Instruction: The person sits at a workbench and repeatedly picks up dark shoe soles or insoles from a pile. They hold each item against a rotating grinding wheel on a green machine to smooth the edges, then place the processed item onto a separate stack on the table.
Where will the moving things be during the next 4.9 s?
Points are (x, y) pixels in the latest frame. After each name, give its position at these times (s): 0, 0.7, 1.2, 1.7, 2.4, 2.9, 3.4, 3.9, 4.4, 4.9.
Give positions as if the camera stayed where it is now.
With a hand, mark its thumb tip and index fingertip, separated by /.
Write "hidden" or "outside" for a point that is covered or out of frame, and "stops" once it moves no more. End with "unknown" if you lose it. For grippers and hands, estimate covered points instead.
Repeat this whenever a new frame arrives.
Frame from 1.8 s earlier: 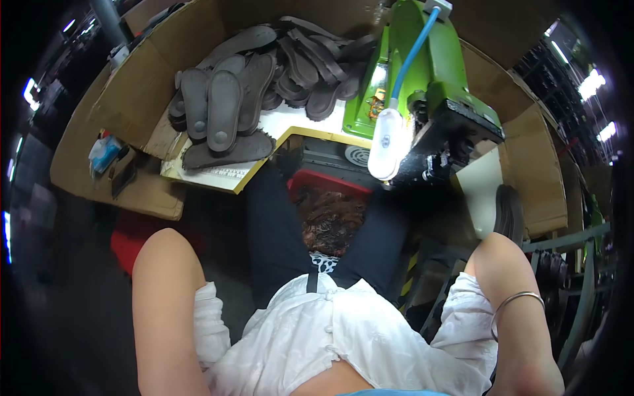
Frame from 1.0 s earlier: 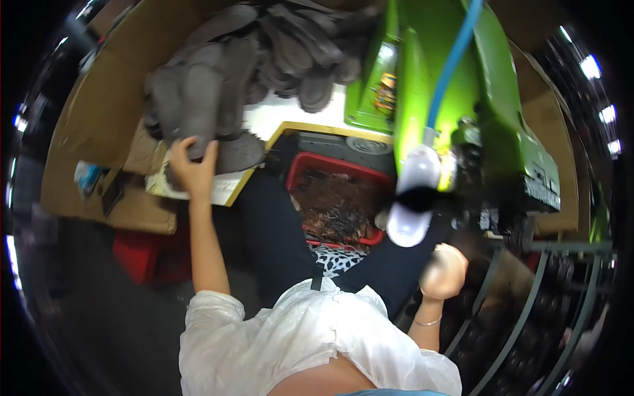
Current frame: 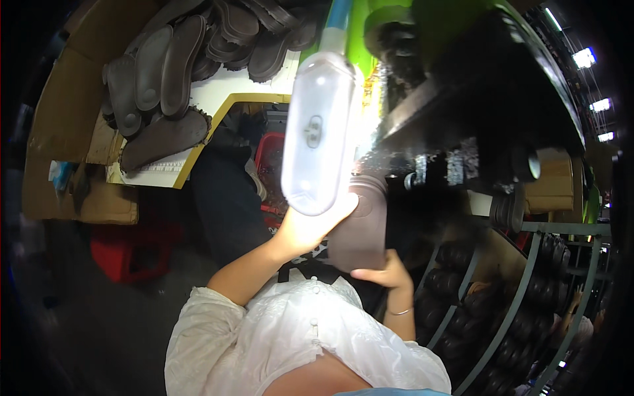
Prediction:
dark brown shoe sole: (358, 226) (297, 205) (349, 233) (368, 215) (300, 213) (412, 200) hidden hidden hidden hidden
dark brown shoe sole: (165, 140) (165, 140) (165, 140) (165, 140) (165, 140) (165, 140) (229, 173) (320, 207) (355, 234) (339, 200)
left hand: (351, 201)/(353, 193) (246, 193)/(253, 181) (335, 230)/(340, 213) (335, 203)/(337, 195) (257, 221)/(266, 206) (276, 185)/(268, 169) (269, 192)/(273, 184) (318, 205)/(309, 181) (347, 206)/(352, 198) (288, 191)/(293, 173)
right hand: (358, 271)/(359, 249) (391, 209)/(398, 188) (352, 197)/(358, 177) (417, 242)/(413, 223) (355, 198)/(361, 178) (472, 178)/(476, 164) (341, 202)/(346, 181) (343, 242)/(341, 230) (358, 272)/(357, 250) (447, 208)/(440, 189)

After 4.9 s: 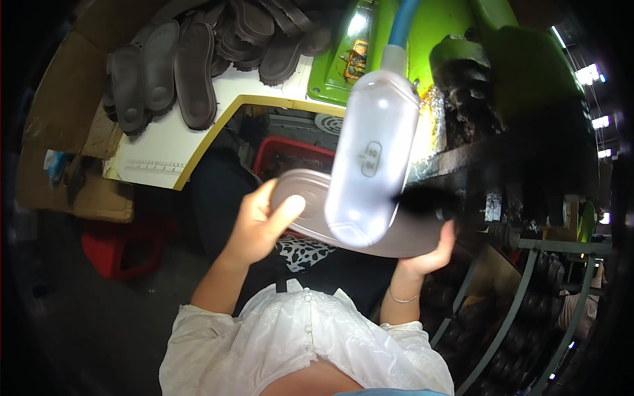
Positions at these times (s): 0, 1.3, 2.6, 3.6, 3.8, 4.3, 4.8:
dark brown shoe sole: (352, 216) (386, 231) hidden hidden hidden hidden hidden
dark brown shoe sole: (195, 74) (195, 74) (195, 74) (353, 238) (387, 229) (386, 235) (340, 215)
left hand: (299, 204)/(304, 185) (323, 227)/(324, 208) (234, 141)/(213, 122) (342, 227)/(339, 196) (385, 230)/(384, 212) (350, 225)/(356, 215) (264, 207)/(270, 185)
right hand: (451, 226)/(445, 207) (441, 230)/(446, 208) (490, 174)/(496, 171) (342, 264)/(337, 247) (319, 259)/(316, 245) (400, 277)/(400, 247) (398, 234)/(409, 208)

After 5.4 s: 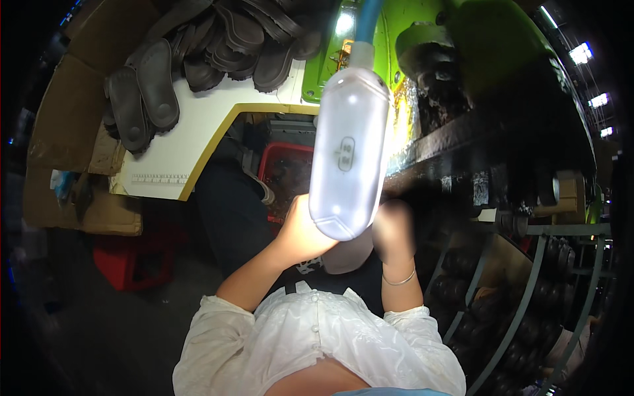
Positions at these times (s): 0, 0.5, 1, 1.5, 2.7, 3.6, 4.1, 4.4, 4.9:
dark brown shoe sole: (352, 249) (394, 220) (303, 209) (372, 244) hidden hidden hidden hidden hidden
dark brown shoe sole: (157, 84) (157, 84) (157, 84) (157, 84) (307, 232) (381, 220) (335, 217) (357, 239) (376, 230)
left hand: (353, 220)/(350, 203) (343, 230)/(349, 219) (241, 205)/(244, 193) (326, 272)/(324, 258) (295, 222)/(282, 196) (343, 230)/(341, 197) (272, 231)/(276, 217) (338, 250)/(341, 230) (346, 222)/(348, 205)
right hand: (358, 210)/(361, 188) (471, 214)/(467, 193) (409, 213)/(391, 189) (388, 197)/(391, 177) (341, 249)/(340, 214) (453, 228)/(456, 208) (378, 217)/(384, 198) (349, 211)/(351, 191) (400, 264)/(396, 246)

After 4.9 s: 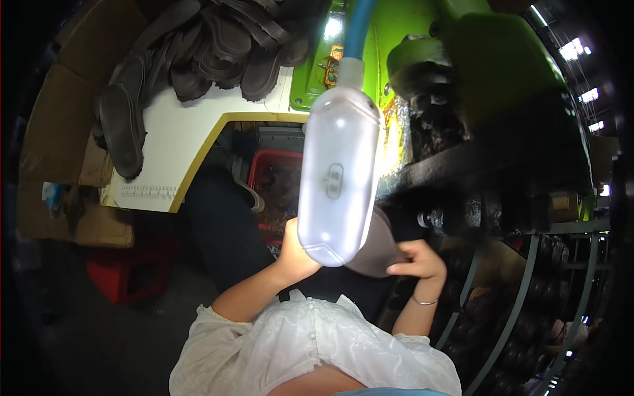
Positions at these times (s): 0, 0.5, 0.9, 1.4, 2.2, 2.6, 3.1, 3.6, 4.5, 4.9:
dark brown shoe sole: (371, 244) (343, 221) (312, 228) (408, 245) hidden hidden hidden hidden hidden hidden
dark brown shoe sole: (120, 131) (120, 131) (120, 131) (120, 131) (100, 144) (273, 262) (368, 243) (379, 232) (350, 267) (378, 239)
left hand: (339, 232)/(341, 215) (271, 209)/(265, 189) (254, 221)/(262, 210) (325, 258)/(325, 244) (141, 160)/(130, 162) (276, 263)/(272, 212) (373, 224)/(367, 217) (318, 221)/(319, 199) (352, 225)/(350, 216) (328, 233)/(331, 214)
right hand: (393, 270)/(389, 253) (434, 221)/(422, 201) (364, 223)/(355, 200) (441, 181)/(445, 162) (367, 191)/(364, 186) (341, 243)/(342, 203) (326, 277)/(322, 259) (449, 222)/(451, 202) (361, 234)/(362, 204) (429, 241)/(430, 218)

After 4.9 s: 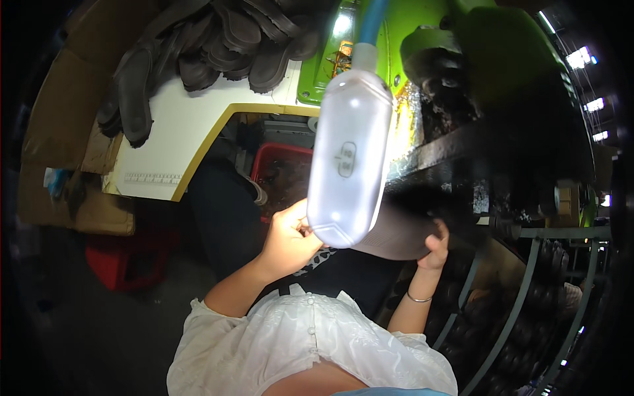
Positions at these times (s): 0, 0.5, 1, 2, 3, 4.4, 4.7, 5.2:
dark brown shoe sole: (381, 231) (317, 213) (387, 255) (491, 115) (484, 108) (444, 91) stops
dark brown shoe sole: (134, 96) (134, 96) (134, 96) (134, 96) (134, 96) (134, 96) (136, 92) (109, 112)
stack of dark brown shoe soles: hidden hidden hidden (482, 130) (466, 116) (432, 99) stops
left hand: (330, 225)/(334, 206) (240, 220)/(250, 211) (345, 295)/(345, 277) (309, 248)/(307, 241) (305, 246)/(303, 237) (234, 175)/(228, 162) (154, 125)/(132, 119) (101, 135)/(85, 132)
right hand: (430, 239)/(432, 215) (388, 212)/(378, 196) (365, 204)/(366, 192) (477, 94)/(468, 101) (461, 105)/(475, 129) (450, 98)/(438, 99) (429, 144)/(432, 135) (374, 194)/(375, 182)

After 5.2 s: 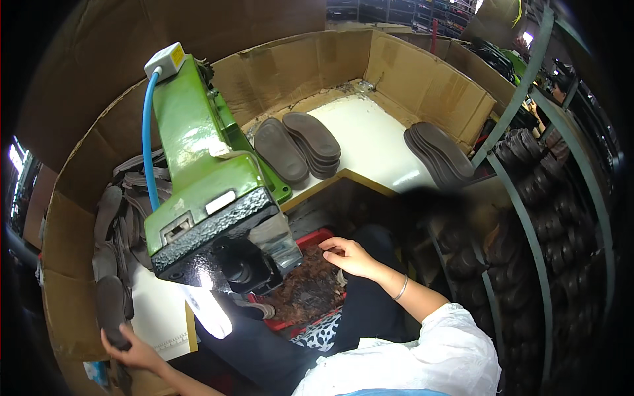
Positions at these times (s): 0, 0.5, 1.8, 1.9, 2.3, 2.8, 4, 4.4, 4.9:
dark brown shoe sole: (112, 312) (295, 313) (273, 314) (277, 316) (290, 322) (324, 295) (307, 302) hidden hidden
left hand: (116, 328)/(103, 329) (288, 313)/(275, 297) (260, 340)/(261, 328) (286, 344)/(286, 332) (300, 289)/(293, 278) (289, 298)/(291, 289) (330, 331)/(327, 325) (219, 301)/(215, 298) (136, 294)/(107, 296)
right hand: (326, 256)/(322, 247) (318, 340)/(309, 327) (303, 293)/(288, 260) (293, 297)/(281, 265) (301, 280)/(289, 262) (395, 263)/(387, 254) (317, 249)/(311, 235) (342, 181)/(340, 170) (352, 227)/(351, 218)

